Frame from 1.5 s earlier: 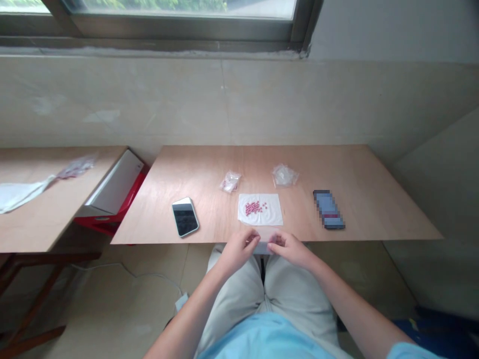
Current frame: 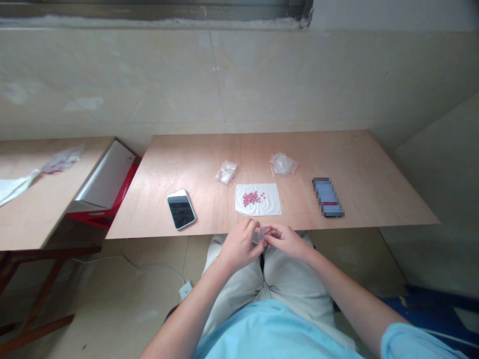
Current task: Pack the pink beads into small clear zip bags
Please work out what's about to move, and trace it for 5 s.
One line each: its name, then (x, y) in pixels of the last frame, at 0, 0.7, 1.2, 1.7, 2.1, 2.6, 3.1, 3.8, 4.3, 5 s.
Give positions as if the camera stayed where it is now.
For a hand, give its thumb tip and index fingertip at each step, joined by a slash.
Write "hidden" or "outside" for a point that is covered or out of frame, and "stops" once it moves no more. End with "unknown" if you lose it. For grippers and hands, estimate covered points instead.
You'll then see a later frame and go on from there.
small clear zip bag: (260, 236) (258, 241) (256, 240) (257, 242) hidden hidden hidden hidden (234, 195) (234, 197)
left hand: (265, 241)/(262, 232) (264, 244)/(262, 235) (259, 241)/(261, 235) (258, 245)/(259, 239) (258, 254)/(260, 249) (262, 264)/(263, 255) (257, 264)/(260, 257) (235, 218)/(232, 217) (236, 194)/(234, 195) (237, 196)/(234, 197)
right hand: (264, 237)/(259, 234) (263, 237)/(263, 243) (265, 246)/(258, 242) (264, 253)/(252, 244) (262, 265)/(258, 261) (264, 274)/(262, 271) (262, 274)/(262, 273) (269, 227)/(260, 223) (265, 198)/(261, 196) (264, 194)/(263, 195)

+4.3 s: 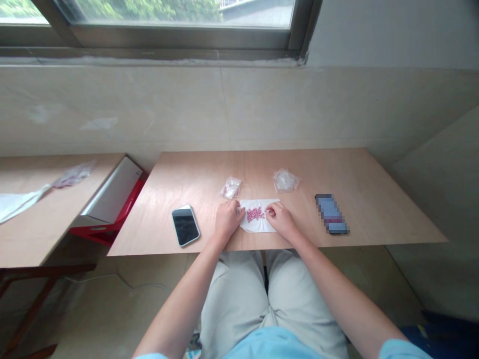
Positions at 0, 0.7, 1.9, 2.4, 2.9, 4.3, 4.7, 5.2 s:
right hand: (271, 214)/(267, 211) (270, 210)/(268, 211) (269, 211)/(265, 210) (248, 209)/(244, 208) (267, 212)/(261, 209) (256, 209)/(250, 205) (267, 216)/(262, 213) (252, 208)/(250, 207)

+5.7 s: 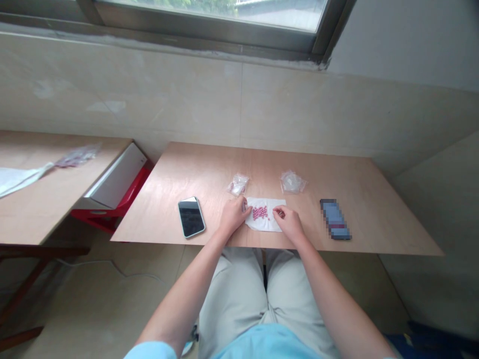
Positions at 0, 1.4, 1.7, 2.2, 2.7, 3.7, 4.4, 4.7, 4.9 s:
small clear zip bag: (246, 207) (245, 207) (246, 207) (246, 206) (245, 206) (246, 206) (242, 207) (266, 227) (282, 244)
left hand: (250, 208)/(247, 206) (249, 208)/(246, 206) (249, 208)/(246, 207) (249, 208)/(246, 207) (249, 208)/(246, 206) (249, 207)/(246, 206) (242, 190)/(251, 194) (261, 201)/(281, 209) (278, 217)/(297, 223)
right hand: (276, 213)/(272, 212) (268, 214)/(265, 213) (269, 218)/(266, 216) (266, 208)/(264, 208) (266, 208)/(264, 209) (259, 203)/(256, 205) (284, 228)/(280, 229) (293, 237)/(286, 236) (296, 240)/(286, 240)

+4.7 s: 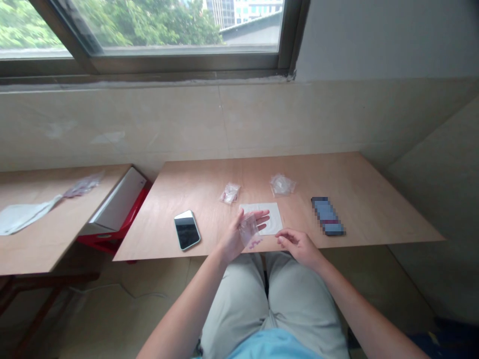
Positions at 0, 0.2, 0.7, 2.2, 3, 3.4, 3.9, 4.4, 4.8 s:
small clear zip bag: (251, 231) (269, 246) (273, 250) (270, 257) (264, 259) (264, 259) (262, 259) (262, 263) (263, 265)
left hand: (243, 207)/(265, 213) (260, 220)/(281, 224) (263, 238)/(265, 243) (268, 258)/(269, 260) (261, 260)/(263, 262) (258, 256)/(261, 259) (256, 258)/(259, 259) (258, 259)/(256, 260) (259, 257)/(252, 260)
right hand: (279, 238)/(275, 239) (280, 241)/(273, 242) (277, 240)/(276, 246) (273, 257)/(271, 262) (270, 260)/(269, 264) (270, 257)/(272, 265) (267, 259)/(268, 265) stops

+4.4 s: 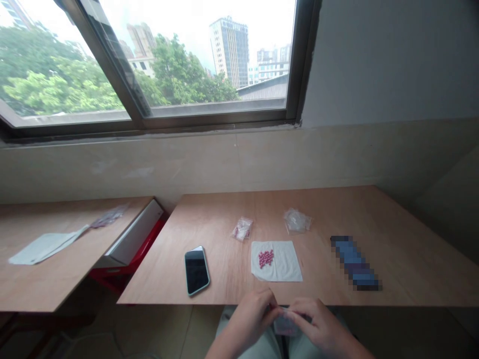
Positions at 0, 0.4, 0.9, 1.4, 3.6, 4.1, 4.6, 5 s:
small clear zip bag: (285, 322) (287, 324) (282, 314) (244, 226) stops
left hand: (279, 314)/(276, 315) (281, 312)/(272, 314) (276, 292)/(276, 299) (241, 218)/(242, 219) unknown
right hand: (288, 315)/(291, 332) (290, 313)/(294, 330) (294, 305)/(291, 321) (297, 303)/(290, 307) outside outside outside/(272, 351) (291, 316)/(283, 314)

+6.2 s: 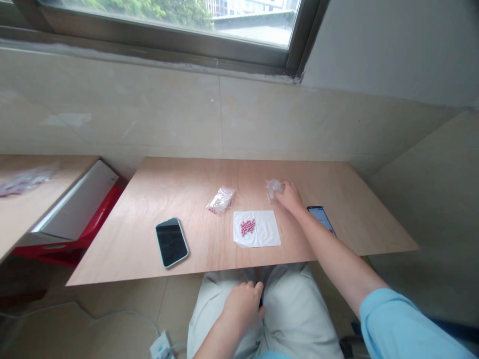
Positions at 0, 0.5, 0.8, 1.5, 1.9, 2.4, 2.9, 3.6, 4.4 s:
small clear zip bag: (276, 189) (278, 190) (281, 191) (271, 265) (263, 274) (265, 264) (262, 268) (265, 264) (266, 277)
left hand: (262, 310)/(261, 295) (261, 308)/(261, 294) (265, 307)/(265, 294) (262, 270)/(265, 268) (256, 279)/(261, 277) (259, 257)/(258, 256) (254, 250)/(251, 252) (262, 262)/(255, 242) (278, 286)/(271, 268)
right hand: (277, 192)/(281, 186) (280, 193)/(282, 185) (285, 193)/(286, 190) (269, 274)/(266, 256) (269, 276)/(264, 276) (275, 267)/(273, 269) (275, 273)/(276, 278) (274, 266)/(275, 268) (271, 276)/(273, 284)

